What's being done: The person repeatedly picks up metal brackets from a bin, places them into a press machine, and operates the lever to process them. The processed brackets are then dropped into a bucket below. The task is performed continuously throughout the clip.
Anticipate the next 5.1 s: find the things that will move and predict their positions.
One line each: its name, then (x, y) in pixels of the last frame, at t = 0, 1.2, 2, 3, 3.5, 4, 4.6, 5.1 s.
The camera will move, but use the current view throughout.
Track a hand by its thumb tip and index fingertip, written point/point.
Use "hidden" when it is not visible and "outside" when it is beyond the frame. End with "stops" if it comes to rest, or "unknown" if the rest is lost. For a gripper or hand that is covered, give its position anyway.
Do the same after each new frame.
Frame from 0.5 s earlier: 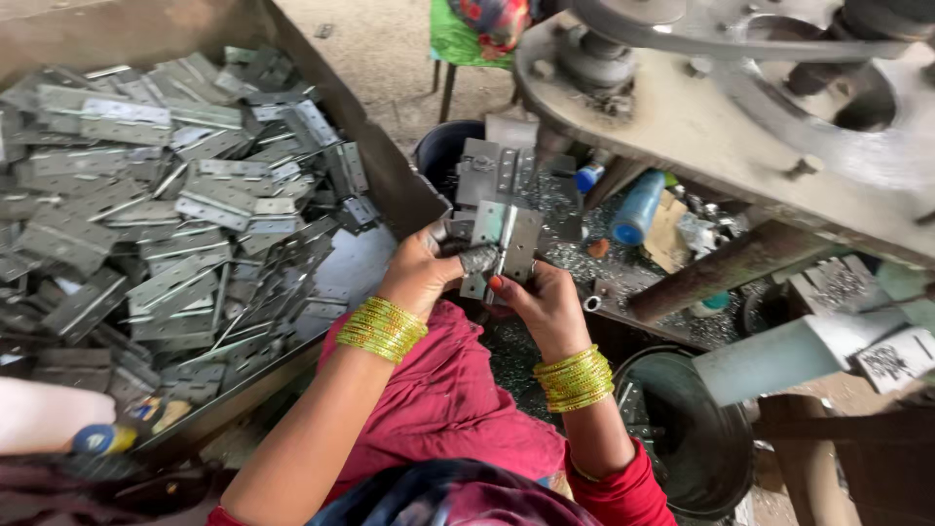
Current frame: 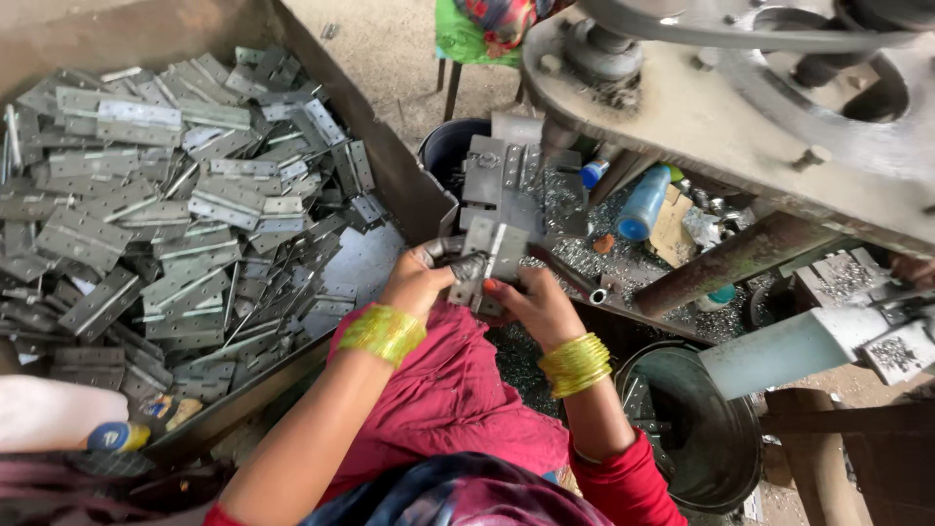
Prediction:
steel hinge bracket: (489, 263) (525, 182) (524, 171) (525, 220) (524, 219) (524, 184) (522, 178) (518, 173)
red metal press lever: (571, 278) (547, 334) (559, 306) (557, 294) (570, 298) (558, 296) (552, 340) (553, 333)
left hand: (468, 270)/(474, 249) (526, 236)/(520, 237) (524, 218)/(514, 220) (517, 257)/(523, 234) (556, 233)/(550, 226) (534, 229)/(519, 236) (527, 232)/(520, 241) (527, 216)/(524, 203)
right hand: (487, 298)/(497, 288) (543, 348)/(564, 341) (558, 329)/(578, 329) (577, 286)/(616, 255) (593, 266)/(629, 242) (562, 304)/(591, 290) (549, 349)/(566, 356) (543, 351)/(564, 350)

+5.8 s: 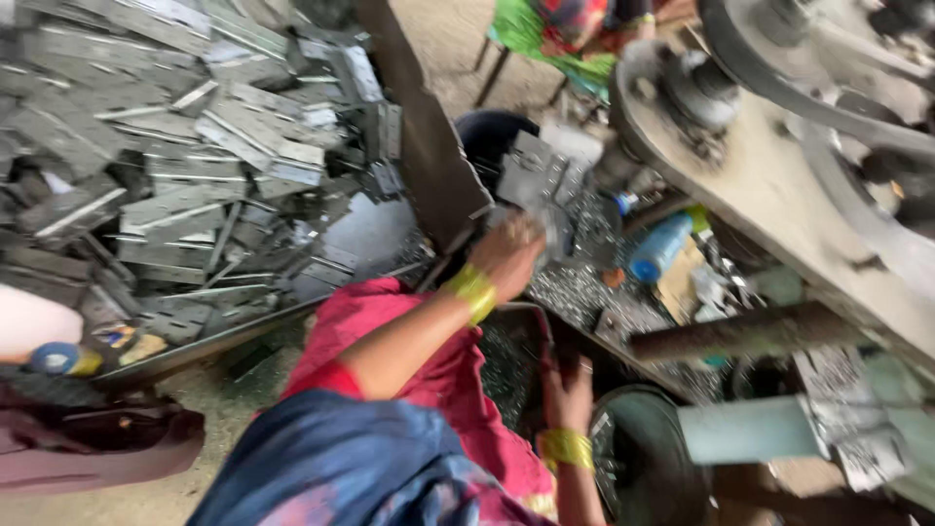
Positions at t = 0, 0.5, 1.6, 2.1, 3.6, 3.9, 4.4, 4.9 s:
steel hinge bracket: (544, 231) hidden (396, 238) stops
steel hinge bracket: hidden hidden (356, 178) (457, 297) (551, 185) (553, 183) (552, 188) (554, 175)
red metal press lever: (548, 345) (587, 316) (572, 307) (582, 303) (551, 338) (537, 347) (543, 344) (547, 341)
left hand: (529, 255)/(546, 232) (409, 193)/(409, 172) (369, 190)/(365, 178) (445, 299)/(456, 275) (541, 244)/(536, 233) (543, 244)/(544, 227) (542, 237)/(546, 220) (548, 216)/(550, 197)
right hand: (554, 357)/(562, 353) (615, 287)/(635, 282) (565, 304)/(574, 289) (486, 311)/(489, 292) (548, 352)/(562, 360) (528, 368)/(541, 375) (530, 363)/(547, 368) (542, 356)/(563, 359)

